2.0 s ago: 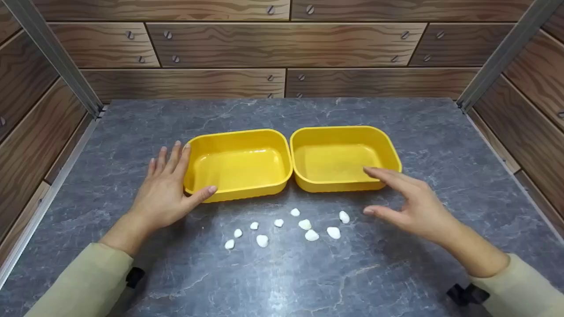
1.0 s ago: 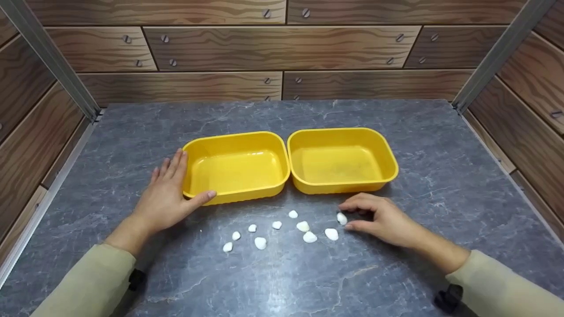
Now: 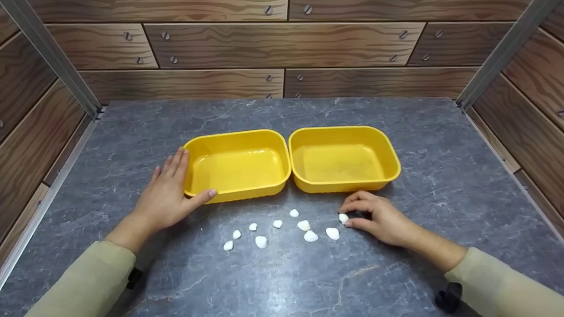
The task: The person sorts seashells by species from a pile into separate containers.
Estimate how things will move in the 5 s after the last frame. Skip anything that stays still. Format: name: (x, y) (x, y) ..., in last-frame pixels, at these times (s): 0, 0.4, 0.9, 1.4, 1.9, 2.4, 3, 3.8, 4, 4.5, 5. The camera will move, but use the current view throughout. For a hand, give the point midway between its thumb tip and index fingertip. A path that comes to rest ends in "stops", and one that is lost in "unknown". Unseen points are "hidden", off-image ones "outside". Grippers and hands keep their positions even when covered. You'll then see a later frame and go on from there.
white seashell: (344, 218) (344, 216) (330, 206) (281, 168) (246, 151) (234, 152) (233, 155) (237, 170) stops
right hand: (348, 221) (349, 220) (335, 209) (288, 173) (255, 156) (244, 156) (243, 159) (256, 149) (274, 156) (322, 196) (342, 223)

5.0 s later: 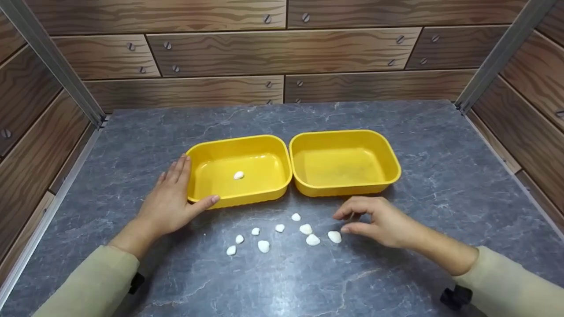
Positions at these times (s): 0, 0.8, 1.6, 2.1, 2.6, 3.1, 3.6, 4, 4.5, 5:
white seashell: (334, 237) (334, 237) (334, 237) (334, 237) (335, 238) (336, 238) (336, 237) (332, 226) (296, 175) (267, 151)
right hand: (344, 226) (340, 237) (339, 239) (339, 239) (340, 241) (339, 240) (339, 240) (336, 229) (303, 181) (274, 157)

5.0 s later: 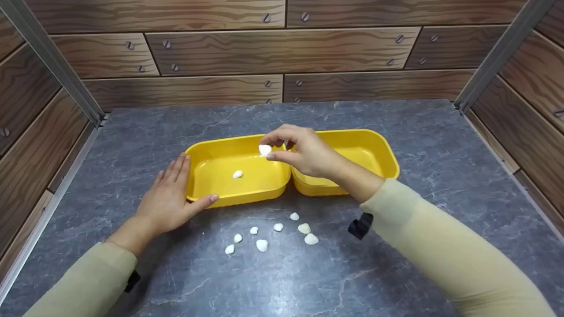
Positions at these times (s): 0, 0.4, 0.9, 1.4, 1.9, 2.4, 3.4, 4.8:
white seashell: (265, 150) (255, 150) (251, 160) (250, 166) (255, 175) stops
right hand: (272, 156) (263, 156) (260, 164) (259, 170) (260, 161) (282, 171) (318, 240) (317, 241)

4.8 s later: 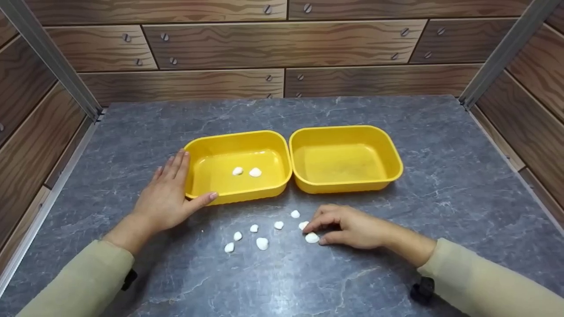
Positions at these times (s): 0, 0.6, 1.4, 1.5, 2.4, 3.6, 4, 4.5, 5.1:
white seashell: (311, 238) (312, 239) (313, 238) (314, 238) (313, 239) (312, 230) (279, 189) (242, 165) (230, 172)
right hand: (318, 239) (318, 240) (320, 239) (320, 240) (321, 241) (317, 232) (286, 193) (251, 170) (239, 175)

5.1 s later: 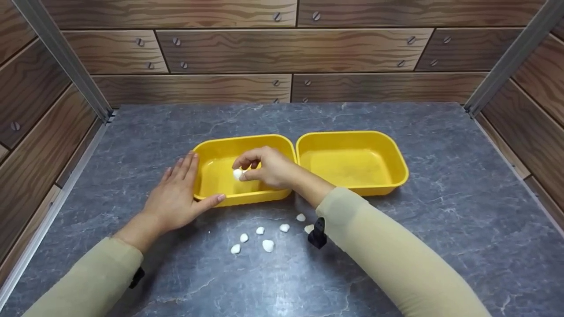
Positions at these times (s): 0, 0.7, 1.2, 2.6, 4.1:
right hand: (247, 178) (254, 166) (286, 181) (322, 233) (318, 235)

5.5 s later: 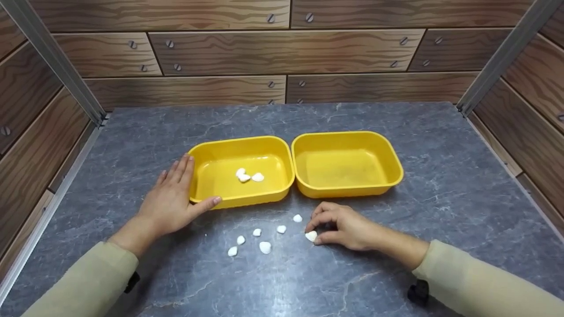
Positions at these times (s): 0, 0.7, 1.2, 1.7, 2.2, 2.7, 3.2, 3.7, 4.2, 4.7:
white seashell: (311, 236) (311, 233) (297, 195) (275, 157) (261, 147) (259, 151) (263, 166) stops
right hand: (317, 239) (318, 237) (302, 199) (282, 163) (269, 152) (267, 156) (269, 152) (271, 186) (277, 238) (274, 252)

